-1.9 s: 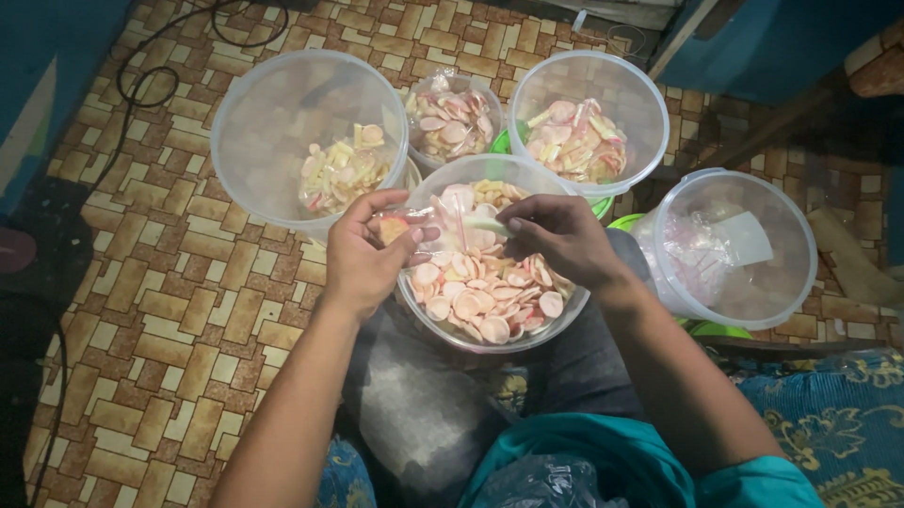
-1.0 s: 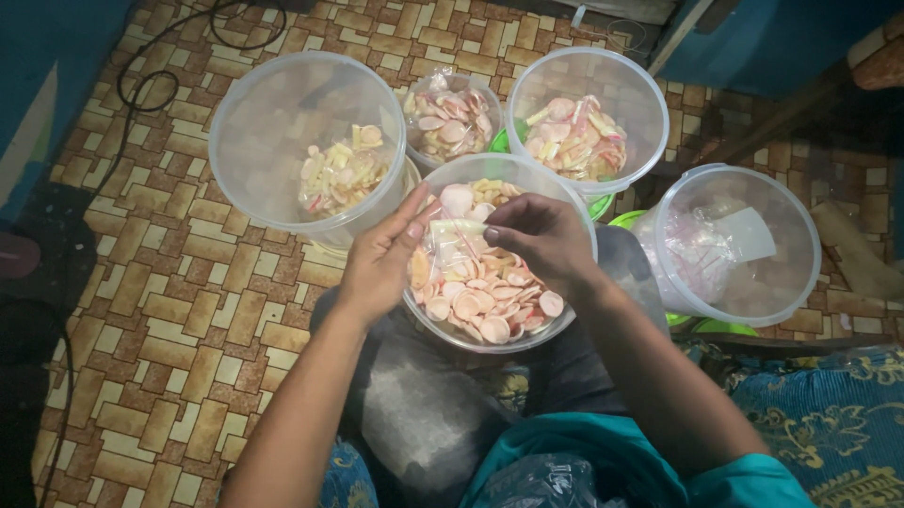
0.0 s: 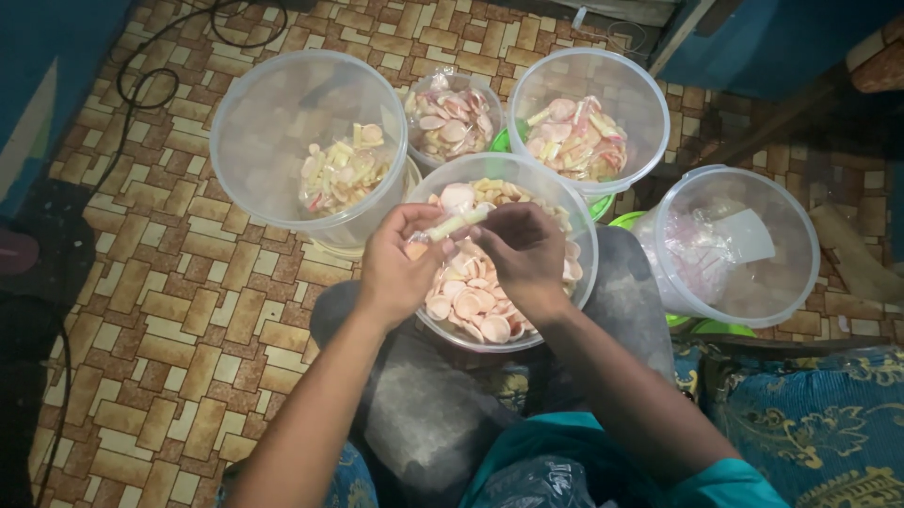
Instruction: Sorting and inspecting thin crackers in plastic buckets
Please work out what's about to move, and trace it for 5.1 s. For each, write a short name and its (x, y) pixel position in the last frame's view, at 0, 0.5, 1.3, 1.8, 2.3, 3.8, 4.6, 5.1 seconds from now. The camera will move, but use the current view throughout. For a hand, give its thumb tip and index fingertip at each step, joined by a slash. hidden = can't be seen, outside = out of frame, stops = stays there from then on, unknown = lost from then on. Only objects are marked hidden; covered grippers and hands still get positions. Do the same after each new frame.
small clear plastic bag with crackers: (448, 231) (452, 227) (457, 229) (458, 232) (458, 236) (452, 276) (454, 276) (457, 267)
left hand: (445, 240)/(430, 209) (447, 237)/(415, 205) (428, 226)/(417, 208) (422, 226)/(426, 212) (420, 215)/(429, 211) (467, 245)/(469, 237) (457, 238)/(459, 231) (453, 242)/(462, 237)
right hand: (469, 228)/(491, 213) (477, 227)/(494, 220) (480, 228)/(493, 228) (478, 235)/(494, 224) (483, 238)/(500, 227) (469, 258)/(470, 255) (470, 256)/(470, 249) (473, 257)/(467, 256)

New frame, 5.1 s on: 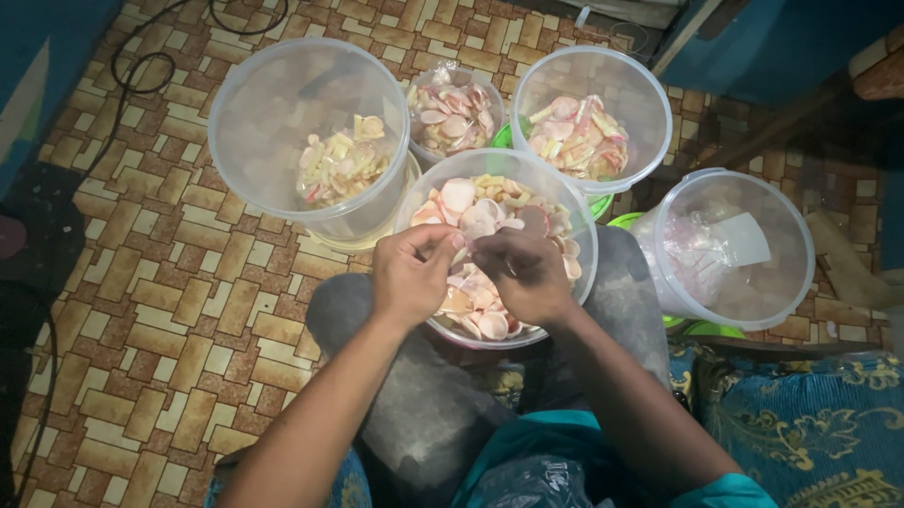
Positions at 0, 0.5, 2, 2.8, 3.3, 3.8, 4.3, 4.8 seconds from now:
small clear plastic bag with crackers: (459, 262) (465, 273) (473, 273) (471, 268) (471, 266) (473, 256) (411, 229) (405, 231)
left hand: (456, 237)/(465, 232) (474, 256)/(470, 215) (461, 248)/(468, 222) (462, 252)/(449, 214) (455, 250)/(446, 215) (456, 241)/(445, 208) (394, 210)/(373, 177) (381, 207)/(358, 159)
right hand: (476, 253)/(470, 252) (471, 254)/(470, 248) (474, 241)/(478, 244) (482, 245)/(488, 221) (481, 240)/(505, 224) (487, 235)/(514, 213) (553, 273)/(551, 269) (538, 258)/(542, 249)

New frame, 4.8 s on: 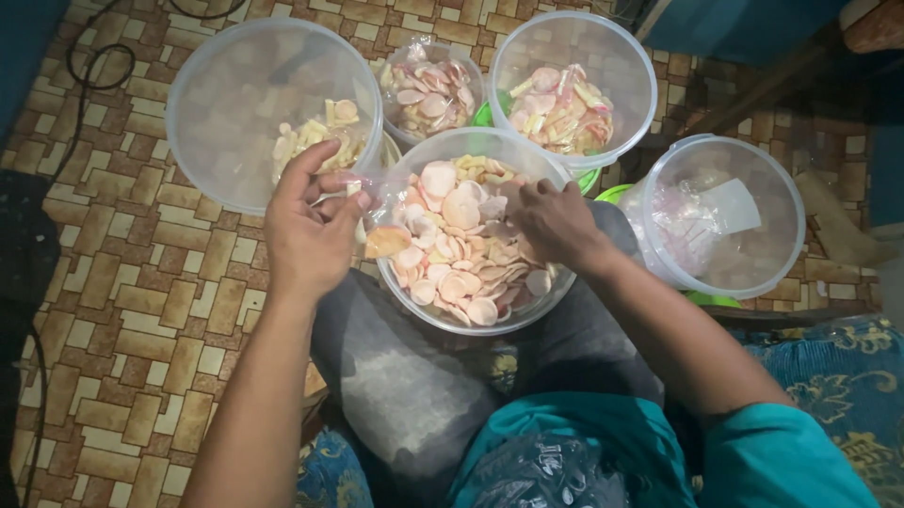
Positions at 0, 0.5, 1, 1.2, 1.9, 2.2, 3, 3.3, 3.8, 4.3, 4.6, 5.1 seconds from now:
small clear plastic bag with crackers: (381, 217) (389, 222) (402, 235) (408, 235) (414, 243) (418, 247) (414, 232) (414, 233) (419, 213) (423, 215) (423, 226) (430, 236)
round pale pink cracker: hidden hidden (498, 255) (491, 245) (437, 216) (437, 223) (425, 222) (425, 225) (434, 213) (437, 214) (434, 228) (440, 233)
left hand: (353, 194)/(324, 144) (363, 202)/(329, 149) (393, 224)/(374, 163) (405, 231)/(385, 162) (417, 239)/(406, 185) (426, 239)/(414, 191) (417, 200)/(402, 181) (419, 202)/(404, 183) (430, 240)/(407, 169) (431, 221)/(422, 189) (418, 218)/(413, 200) (425, 225)/(422, 203)
right hand: (524, 236)/(528, 226) (524, 251)/(517, 246) (512, 266)/(499, 250) (502, 253)/(491, 241) (452, 215)/(433, 198) (445, 227)/(442, 210) (439, 227)/(440, 193) (446, 234)/(433, 199) (456, 213)/(457, 195) (450, 208)/(452, 193) (443, 218)/(440, 209) (453, 215)/(447, 206)

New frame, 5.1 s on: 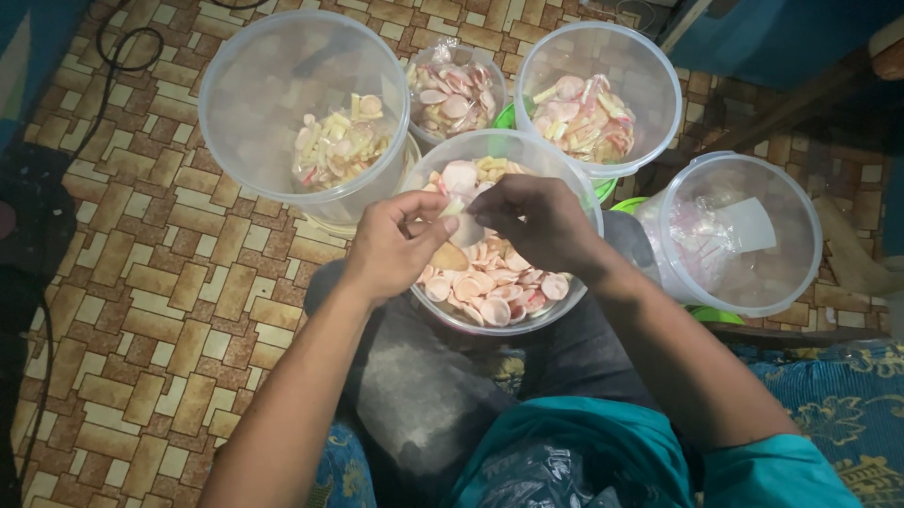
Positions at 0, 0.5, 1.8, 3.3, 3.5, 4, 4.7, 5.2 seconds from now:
small clear plastic bag with crackers: (453, 234) (450, 240) (451, 232) (457, 230) (458, 229) (460, 229) (433, 224) (434, 224)
round pale pink cracker: (463, 231) (460, 237) (457, 230) (461, 236) (460, 237) (464, 240) (443, 239) (440, 238)
left hand: (449, 223)/(446, 202) (444, 214)/(443, 193) (438, 220)/(434, 196) (453, 219)/(451, 201) (462, 224)/(460, 212) (452, 222)/(451, 192) (431, 217)/(423, 179) (433, 218)/(420, 180)
right hand: (478, 214)/(473, 205) (468, 216)/(459, 210) (482, 208)/(477, 198) (482, 212)/(477, 174) (477, 220)/(473, 192) (485, 208)/(481, 183) (524, 237)/(513, 232) (527, 272)/(520, 262)

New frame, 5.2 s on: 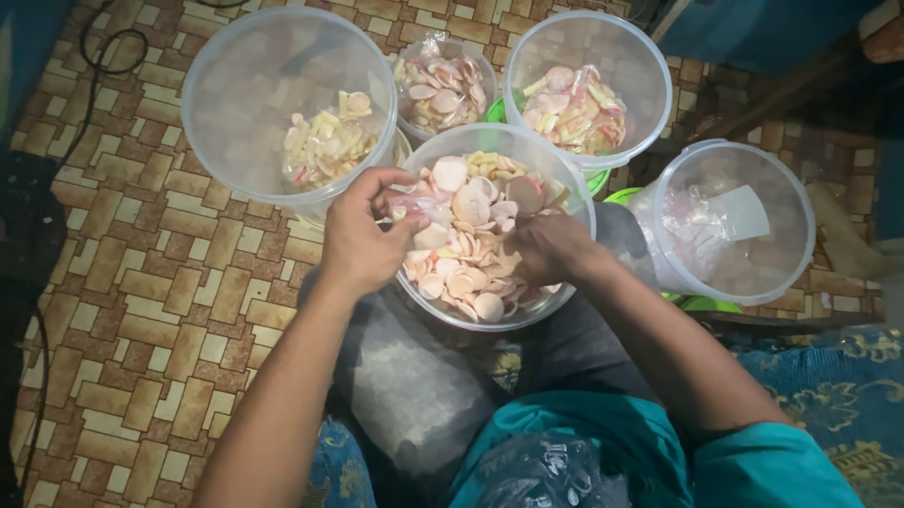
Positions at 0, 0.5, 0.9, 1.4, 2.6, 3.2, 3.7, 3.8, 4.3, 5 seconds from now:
small clear plastic bag with crackers: (424, 222) (434, 236) (437, 243) (435, 247) (434, 240) (435, 241) (429, 245) (429, 244) (443, 228) (446, 226)
round pale pink cracker: (431, 236) (437, 250) (441, 260) (435, 263) (433, 255) (433, 255) (429, 259) (428, 259) (442, 253) hidden
round pale pink cracker: hidden (484, 199) (463, 211) (453, 220) (448, 215) (446, 220) (430, 236) (430, 235) hidden hidden
left hand: (423, 216)/(409, 177) (438, 231)/(429, 183) (438, 240)/(435, 195) (442, 238)/(434, 187) (439, 203)/(433, 187) (430, 195)/(429, 188) (433, 194)/(433, 188) (430, 193)/(431, 188) (450, 226)/(427, 171) (440, 220)/(425, 181)
right hand: (521, 267)/(514, 257) (503, 189)/(486, 180) (471, 192)/(457, 191) (459, 207)/(449, 203) (457, 219)/(453, 199) (447, 237)/(442, 200) (446, 233)/(439, 220) (447, 232)/(442, 223) (466, 217)/(474, 212) (475, 211)/(471, 204)

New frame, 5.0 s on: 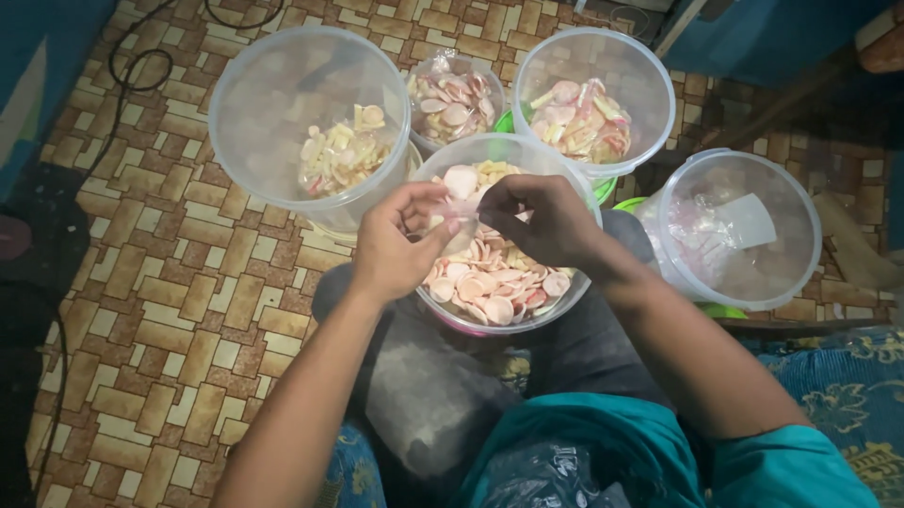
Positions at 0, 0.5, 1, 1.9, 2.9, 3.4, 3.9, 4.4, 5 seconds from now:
small clear plastic bag with crackers: (458, 229) (484, 279) (511, 301) (502, 297) (491, 287) (502, 252) hidden hidden hidden
left hand: (452, 223)/(437, 186) (475, 269)/(482, 263) (497, 286)/(502, 282) (487, 285)/(486, 289) (485, 281)/(479, 271) (491, 266)/(488, 239) (501, 272)/(494, 224) (693, 270)/(719, 255) (681, 273)/(683, 267)
right hand: (485, 215)/(482, 207) (503, 257)/(497, 262) (523, 283)/(523, 283) (512, 281)/(510, 278) (491, 274)/(503, 274) (528, 233)/(533, 242) (715, 123)/(729, 95) (819, 182)/(804, 184) (815, 169)/(796, 166)

